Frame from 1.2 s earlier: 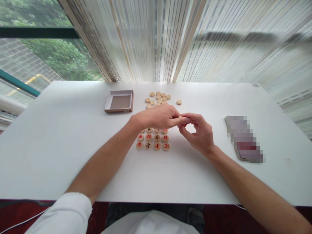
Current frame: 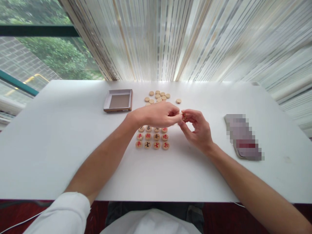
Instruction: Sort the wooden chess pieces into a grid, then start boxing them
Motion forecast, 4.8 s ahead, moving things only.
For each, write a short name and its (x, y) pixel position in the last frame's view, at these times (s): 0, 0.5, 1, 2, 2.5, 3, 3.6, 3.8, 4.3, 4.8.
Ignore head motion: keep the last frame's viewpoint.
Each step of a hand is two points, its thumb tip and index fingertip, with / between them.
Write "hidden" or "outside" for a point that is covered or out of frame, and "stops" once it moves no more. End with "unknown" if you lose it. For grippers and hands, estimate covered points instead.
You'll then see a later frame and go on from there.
left hand: (180, 119)/(169, 123) (182, 121)/(175, 127) (184, 120)/(179, 123) (184, 123)/(180, 124) (183, 118)/(178, 122) (183, 123)/(175, 123) (185, 121)/(172, 126) (185, 121)/(173, 127) (182, 117)/(177, 123) (181, 118)/(177, 121)
right hand: (179, 124)/(182, 113) (183, 121)/(182, 114) (182, 119)/(183, 113) (185, 118)/(184, 116) (179, 124)/(183, 113) (178, 125)/(181, 115) (177, 125)/(181, 116) (177, 125)/(181, 116) (178, 123)/(182, 113) (179, 123)/(180, 113)

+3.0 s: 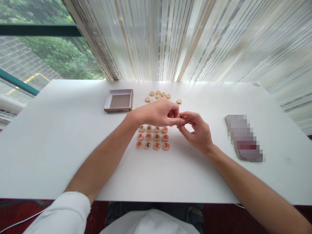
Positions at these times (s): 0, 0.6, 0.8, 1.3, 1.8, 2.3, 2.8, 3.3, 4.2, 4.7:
left hand: (183, 123)/(175, 123) (185, 121)/(172, 126) (185, 121)/(173, 127) (183, 116)/(178, 122) (181, 118)/(178, 121) (177, 121)/(175, 124) (174, 123)/(175, 125) (175, 121)/(176, 121) (174, 120)/(172, 121) (174, 119)/(174, 119)

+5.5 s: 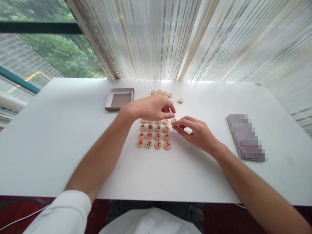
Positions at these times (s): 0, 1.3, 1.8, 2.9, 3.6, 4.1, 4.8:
round wooden chess piece with black character: hidden hidden hidden (149, 105) (151, 103) (159, 126) (159, 157)
left hand: (174, 117)/(174, 116) (171, 114)/(172, 112) (163, 105)/(161, 105) (152, 106)/(151, 102) (152, 104)/(152, 100) (159, 132)/(164, 128) (160, 163)/(165, 156)
right hand: (177, 128)/(173, 127) (179, 134)/(176, 133) (178, 133)/(176, 132) (188, 113)/(186, 109) (189, 111)/(187, 109) (193, 113)/(190, 110) (182, 134)/(173, 129)

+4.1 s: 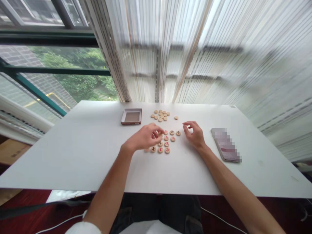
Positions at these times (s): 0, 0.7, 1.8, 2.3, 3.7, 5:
round wooden chess piece with black character: (162, 135) (162, 157) (164, 157) (165, 163) stops
left hand: (162, 138)/(166, 136) (163, 162)/(166, 156) (165, 162)/(167, 156) (166, 166)/(168, 160) stops
right hand: (185, 127)/(183, 125) (178, 143)/(172, 138) (172, 160)/(167, 156) (167, 167)/(164, 160) (168, 166)/(165, 159) (169, 167)/(167, 162)

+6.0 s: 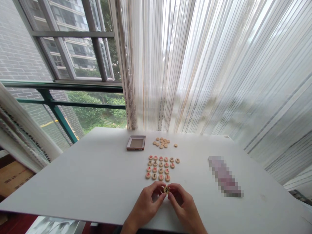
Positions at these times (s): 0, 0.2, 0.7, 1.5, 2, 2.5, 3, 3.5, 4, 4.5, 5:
round wooden chess piece with black character: (166, 189) (167, 189) (166, 191) (167, 195) (166, 197) (166, 192) (166, 189) (167, 190) (165, 193) (166, 195) (166, 190)
left hand: (166, 193)/(167, 187) (166, 194)/(167, 186) (167, 194)/(168, 188) (166, 201)/(169, 195) (167, 203)/(168, 198) (166, 196)/(168, 190) (166, 193)/(167, 186) (167, 195)/(167, 188) (168, 196)/(164, 194) (164, 188)/(167, 193) (165, 193)/(166, 188)
right hand: (169, 193)/(167, 189) (168, 193)/(166, 190) (169, 192)/(166, 190) (165, 196)/(168, 197) (167, 193)/(169, 199) (169, 193)/(167, 191) (168, 194)/(167, 187) (167, 196)/(166, 190) (166, 199)/(164, 196) (165, 197)/(165, 194) (167, 195)/(166, 188)

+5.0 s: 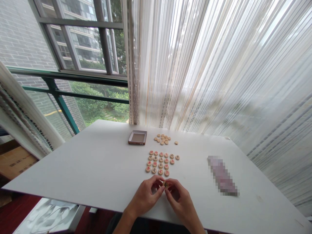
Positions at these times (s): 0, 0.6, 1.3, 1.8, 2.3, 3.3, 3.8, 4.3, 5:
left hand: (165, 187)/(166, 182) (165, 193)/(167, 189) (165, 192)/(166, 185) (165, 188)/(167, 180) (166, 189)/(165, 185) (164, 184)/(166, 185) (164, 186)/(166, 181) (165, 188)/(167, 181) (166, 193)/(168, 187)
right hand: (166, 188)/(165, 182) (165, 189)/(166, 189) (169, 186)/(166, 186) (168, 188)/(166, 182) (165, 190)/(165, 186) (165, 190)/(165, 187) (168, 187)/(165, 181) (167, 188)/(165, 182) (168, 187)/(167, 185)

